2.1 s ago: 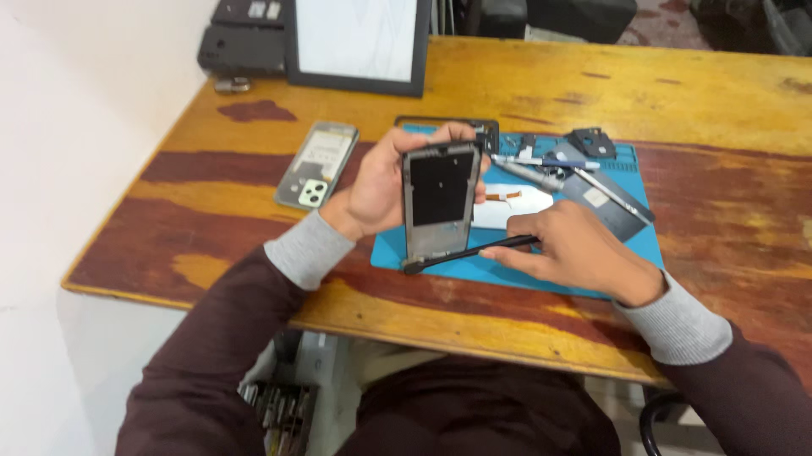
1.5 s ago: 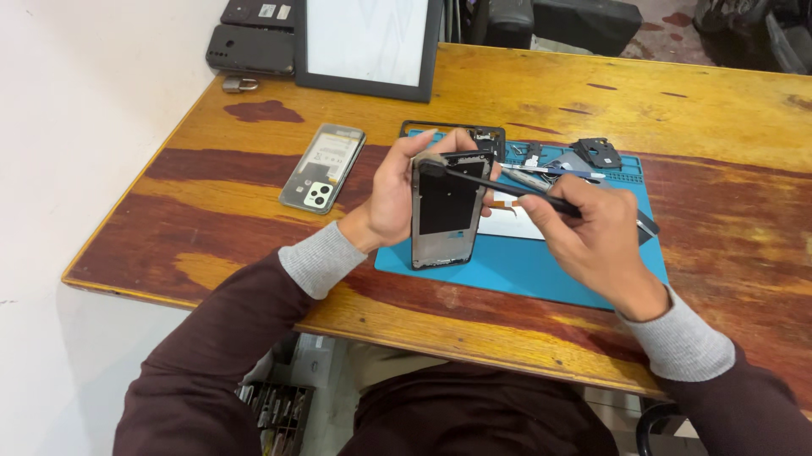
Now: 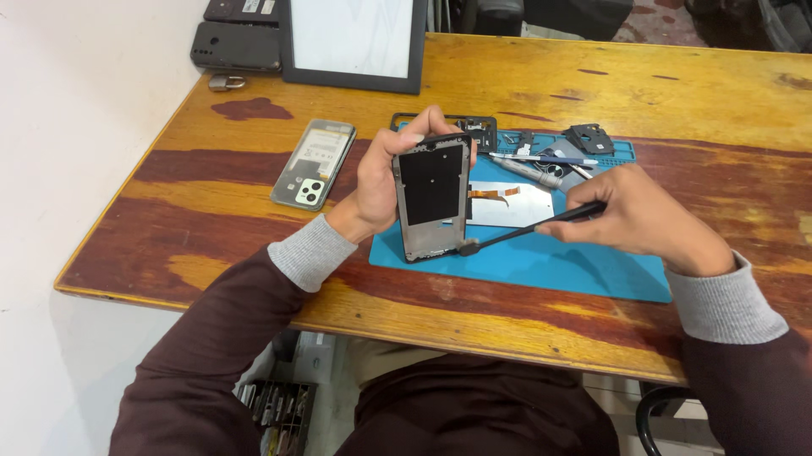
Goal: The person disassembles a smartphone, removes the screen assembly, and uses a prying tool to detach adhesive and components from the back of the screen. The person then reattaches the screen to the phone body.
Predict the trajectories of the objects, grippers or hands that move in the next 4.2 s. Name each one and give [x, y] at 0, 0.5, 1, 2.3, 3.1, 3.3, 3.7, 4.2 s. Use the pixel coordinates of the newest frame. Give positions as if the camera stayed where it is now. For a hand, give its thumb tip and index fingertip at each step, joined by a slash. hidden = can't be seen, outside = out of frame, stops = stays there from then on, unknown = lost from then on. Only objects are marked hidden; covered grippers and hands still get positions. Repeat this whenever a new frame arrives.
black cleaning brush: [532, 228] [464, 250] [471, 210] [536, 156] [522, 227] [517, 230] [460, 246] [480, 203]
left hand: [411, 128]/[444, 145] [404, 119]/[451, 132] [425, 133]/[466, 148] [417, 110]/[467, 145] [415, 116]/[448, 137] [412, 113]/[446, 137] [407, 106]/[446, 126] [425, 130]/[476, 152]
right hand: [545, 237]/[577, 238] [481, 259]/[513, 254] [494, 220]/[518, 213] [558, 166]/[577, 185] [538, 233]/[568, 234] [528, 235]/[565, 236] [475, 256]/[514, 251] [505, 210]/[536, 209]

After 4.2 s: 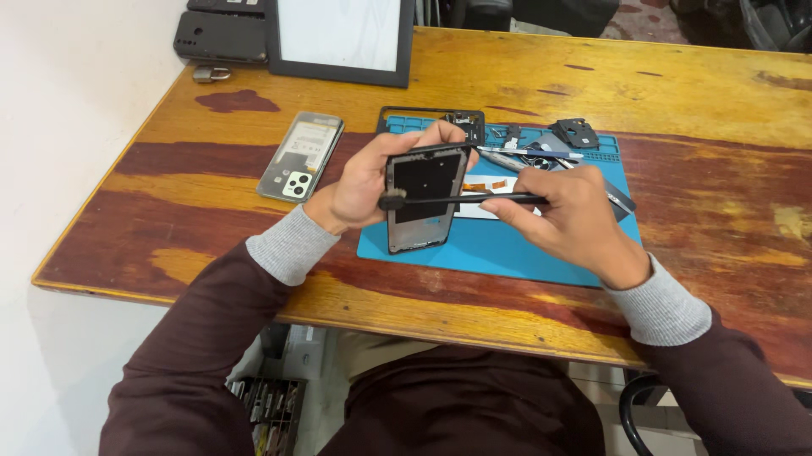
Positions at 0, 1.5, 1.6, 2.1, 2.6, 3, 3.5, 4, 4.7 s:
black and silver phone frame: [424, 200] [410, 189] [410, 188] [416, 194] [420, 189] [401, 248] [458, 249] [464, 253] [464, 253]
black cleaning brush: [466, 199] [456, 242] [449, 241] [481, 162] [564, 145] [552, 157] [550, 176] stops
left hand: [410, 126]/[461, 148] [388, 109]/[437, 125] [389, 109]/[436, 126] [404, 118]/[450, 143] [388, 98]/[439, 126] [448, 156]/[440, 204] [546, 236]/[506, 239] [489, 228]/[469, 174] [474, 205]/[462, 171]
right hand: [489, 206]/[520, 205] [472, 249]/[510, 245] [468, 247]/[502, 240] [518, 167]/[540, 184] [582, 147]/[604, 163] [568, 167]/[587, 172] [556, 186]/[578, 182] [576, 149]/[573, 146] [576, 181]/[577, 167]

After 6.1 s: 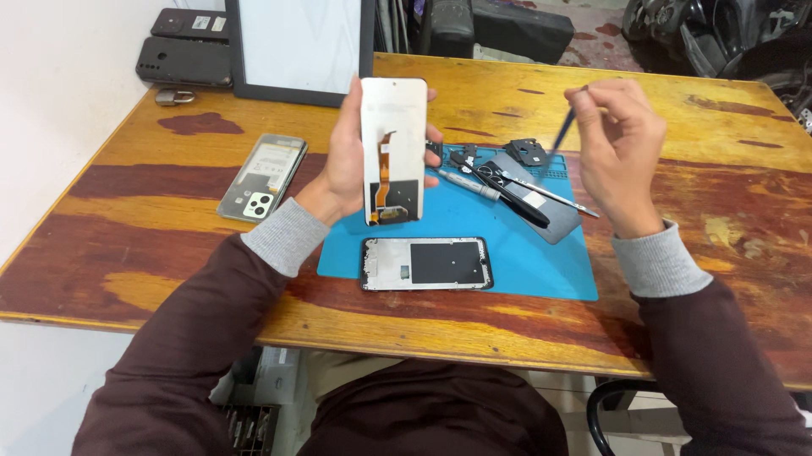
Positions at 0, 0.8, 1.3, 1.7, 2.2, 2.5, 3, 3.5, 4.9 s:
phone screen with orange flex cable: [393, 151] [426, 192] [428, 193] [434, 193] [436, 193] [445, 202] [439, 175] [439, 178] [448, 195]
blue-handled prying blade: [565, 127] [504, 162] [507, 165] [508, 168] [512, 178] [523, 174] hidden hidden hidden
left hand: [354, 80]/[436, 92] [402, 118]/[470, 144] [401, 121]/[471, 146] [405, 134]/[473, 141] [403, 142]/[468, 170] [428, 178]/[487, 179] [429, 180]/[478, 143] [432, 175]/[474, 148] [477, 254]/[473, 147]
right hand: [577, 101]/[573, 100] [489, 159]/[481, 134] [491, 159]/[483, 137] [490, 157]/[487, 140] [490, 162]/[486, 139] [498, 154]/[495, 140] [499, 159]/[496, 139] [487, 168]/[487, 151] [494, 188]/[480, 157]

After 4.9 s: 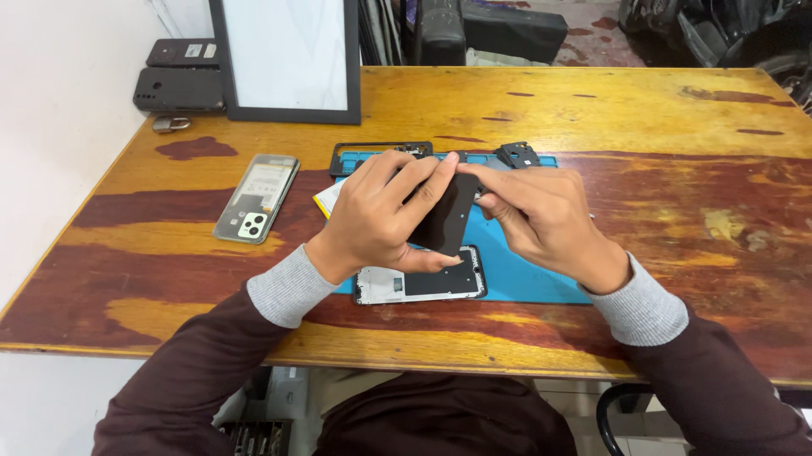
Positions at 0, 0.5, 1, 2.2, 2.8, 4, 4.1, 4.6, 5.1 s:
phone screen with orange flex cable: [425, 209] [424, 209] [415, 208] [403, 199] [402, 199] [396, 200] [395, 200] [395, 203] [389, 199]
blue-handled prying blade: hidden hidden [498, 203] hidden hidden hidden hidden hidden [472, 228]
left hand: [465, 263]/[455, 156] [475, 271]/[457, 159] [474, 272]/[457, 155] [397, 157]/[441, 157] [452, 204]/[424, 161] [451, 195]/[427, 160] [452, 195]/[428, 160] [441, 182]/[426, 168] [438, 178]/[421, 161]
right hand: [480, 195]/[463, 165] [486, 184]/[468, 167] [480, 201]/[470, 162] [457, 193]/[446, 175] [433, 246]/[469, 225] [438, 248]/[482, 235] [438, 249]/[484, 238] [439, 258]/[480, 236] [445, 241]/[485, 248]

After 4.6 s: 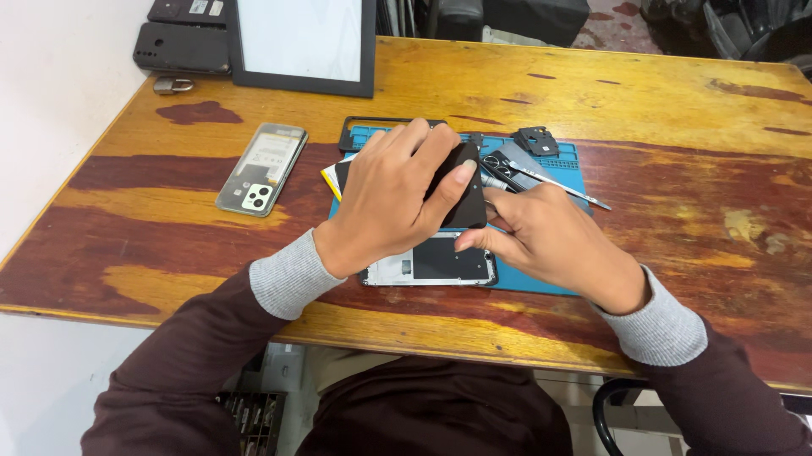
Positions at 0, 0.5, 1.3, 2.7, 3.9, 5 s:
phone screen with orange flex cable: [416, 187] [410, 183] [436, 205] [456, 101] [392, 94] [414, 117]
blue-handled prying blade: hidden [493, 219] hidden [556, 144] [494, 185] [492, 179]
left hand: [468, 168]/[451, 152] [466, 163]/[447, 143] [468, 172]/[436, 153] [345, 82]/[471, 141] [441, 149]/[443, 108] [461, 180]/[461, 141]
right hand: [458, 248]/[501, 228] [464, 231]/[505, 240] [432, 272]/[497, 201] [524, 131]/[523, 148] [478, 191]/[465, 166] [479, 181]/[480, 185]

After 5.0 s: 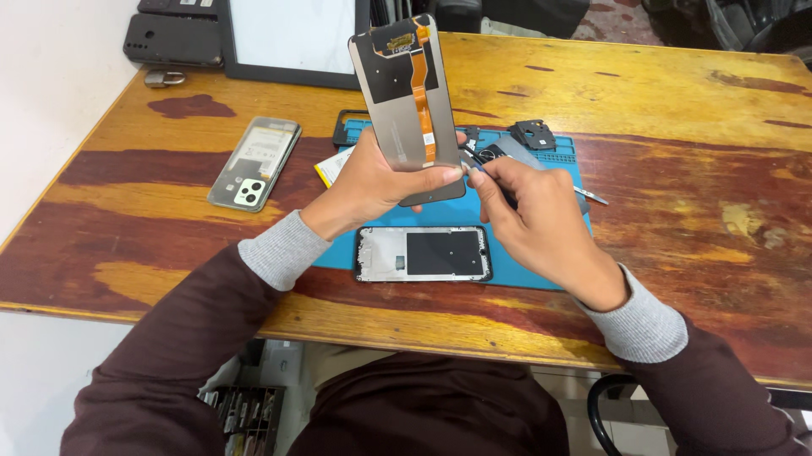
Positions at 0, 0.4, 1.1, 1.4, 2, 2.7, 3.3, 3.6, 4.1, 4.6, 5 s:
phone screen with orange flex cable: [409, 111] [418, 125] [453, 162] [467, 183] [436, 191] [436, 184] [433, 183] stops
blue-handled prying blade: [487, 175] [490, 174] [520, 152] [538, 136] [532, 142] [545, 150] [528, 180] [543, 168] [534, 166] [520, 188] [534, 184]
left hand: [455, 175]/[456, 136] [460, 192]/[462, 169] [469, 230]/[478, 189] [472, 247]/[479, 221] [450, 160]/[466, 163] [453, 171]/[463, 153] [455, 174]/[456, 160] [452, 169]/[453, 156] [450, 179]/[457, 160] [450, 181]/[451, 161] [450, 176]/[454, 155]
right hand: [474, 177]/[474, 181] [476, 174]/[479, 185] [508, 148]/[504, 169] [525, 134]/[521, 154] [513, 150]/[503, 166] [514, 161]/[511, 154] [516, 173]/[518, 157] [527, 161]/[530, 153] [511, 168]/[507, 163] [514, 189]/[515, 167] [521, 174]/[524, 162]

